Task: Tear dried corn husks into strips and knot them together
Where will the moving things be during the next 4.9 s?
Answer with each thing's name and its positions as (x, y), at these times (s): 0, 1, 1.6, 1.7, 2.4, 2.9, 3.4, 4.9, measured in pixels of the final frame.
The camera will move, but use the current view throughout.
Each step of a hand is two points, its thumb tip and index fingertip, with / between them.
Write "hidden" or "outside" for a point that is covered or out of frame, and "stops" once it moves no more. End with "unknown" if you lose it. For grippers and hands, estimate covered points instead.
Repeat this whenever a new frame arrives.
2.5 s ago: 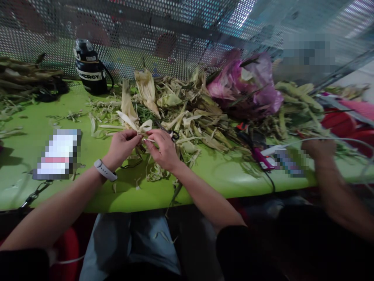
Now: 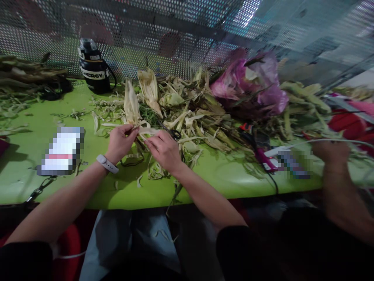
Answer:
pale corn husk strips: (140, 130) (150, 132) (138, 125) (139, 126) (144, 131) (150, 134) (145, 131) (149, 135)
left hand: (140, 131)/(138, 137) (154, 138)/(152, 138) (141, 126)/(137, 129) (143, 128)/(140, 131) (145, 131)/(143, 128) (152, 139)/(150, 138) (147, 132)/(144, 132) (154, 140)/(145, 138)
right hand: (146, 142)/(147, 143) (157, 131)/(157, 133) (147, 138)/(149, 135) (147, 138)/(148, 138) (153, 137)/(151, 137) (156, 131)/(158, 133) (154, 129)/(155, 132) (153, 138)/(154, 131)

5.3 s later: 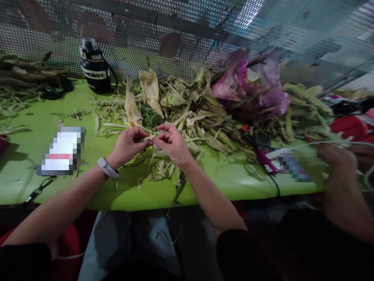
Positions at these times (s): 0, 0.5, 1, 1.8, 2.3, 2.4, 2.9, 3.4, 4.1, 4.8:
pale corn husk strips: (150, 138) (154, 141) (155, 145) (153, 141) (149, 135) (151, 137) (144, 128) (143, 129) (152, 142) (148, 141)
left hand: (155, 143)/(148, 140) (155, 146)/(155, 142) (156, 150)/(158, 150) (157, 145)/(156, 147) (156, 137)/(154, 144) (159, 140)/(155, 148) (150, 131)/(154, 129) (149, 129)/(153, 129) (159, 146)/(157, 150) (154, 143)/(155, 152)
right hand: (151, 140)/(157, 131) (153, 137)/(156, 137) (154, 136)/(158, 137) (168, 124)/(166, 132) (159, 133)/(159, 133) (160, 131)/(160, 125) (149, 144)/(154, 149) (140, 160)/(146, 166) (173, 123)/(169, 123) (137, 125)/(141, 125)

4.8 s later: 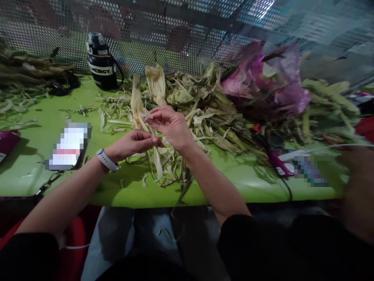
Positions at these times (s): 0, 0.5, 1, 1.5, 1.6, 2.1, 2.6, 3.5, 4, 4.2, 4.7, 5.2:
pale corn husk strips: (154, 138) (154, 133) (157, 136) (148, 125) (147, 125) (147, 125) (145, 126) (146, 129) (151, 129) (154, 130) (156, 138) (159, 142)
left hand: (160, 141)/(160, 150) (157, 132)/(158, 140) (161, 135)/(155, 147) (155, 128)/(149, 129) (152, 127)/(148, 128) (153, 126)/(153, 123) (151, 125)/(151, 125) (153, 128)/(147, 133) (156, 134)/(155, 135) (157, 133)/(157, 141) (162, 142)/(157, 150) (166, 148)/(156, 158)
right hand: (144, 122)/(147, 122) (160, 129)/(164, 134) (167, 120)/(171, 124) (159, 128)/(166, 134) (160, 126)/(167, 133) (146, 143)/(148, 147) (144, 146)/(150, 148) (154, 135)/(159, 139) (160, 130)/(159, 131) (159, 126)/(150, 129) (160, 123)/(157, 131) (159, 127)/(154, 130)

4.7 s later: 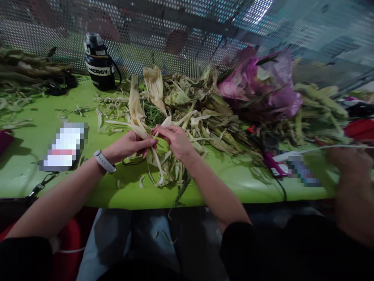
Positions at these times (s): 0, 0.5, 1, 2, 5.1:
pale corn husk strips: (154, 138) (156, 142) (158, 147) (146, 126) (153, 147)
left hand: (159, 142)/(155, 151) (163, 149)/(153, 158) (164, 157)/(155, 164) (151, 126)/(152, 127) (160, 150)/(160, 151)
right hand: (158, 123)/(155, 131) (156, 127)/(151, 131) (156, 125)/(152, 131) (142, 147)/(149, 151) (152, 134)/(165, 141)

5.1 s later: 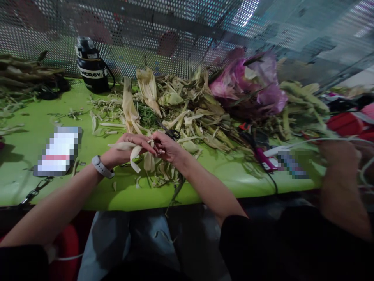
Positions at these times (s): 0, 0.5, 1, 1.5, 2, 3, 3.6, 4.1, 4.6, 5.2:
pale corn husk strips: (147, 148) (145, 136) (143, 130) (136, 125) (126, 118) (144, 129) (136, 125) (143, 132) (146, 133) (145, 129)
left hand: (153, 150)/(154, 152) (151, 139)/(154, 133) (144, 130)/(147, 126) (139, 124)/(140, 125) (131, 117)/(130, 117) (146, 133)/(145, 131) (138, 130)/(137, 127) unknown
right hand: (147, 136)/(159, 142) (151, 126)/(151, 133) (151, 126)/(153, 131) (151, 131)/(149, 131) (151, 132)/(152, 134) (150, 129)/(153, 131) (143, 136)/(144, 129) (145, 133)/(146, 134) (149, 129)/(153, 131) (147, 128)/(148, 133)

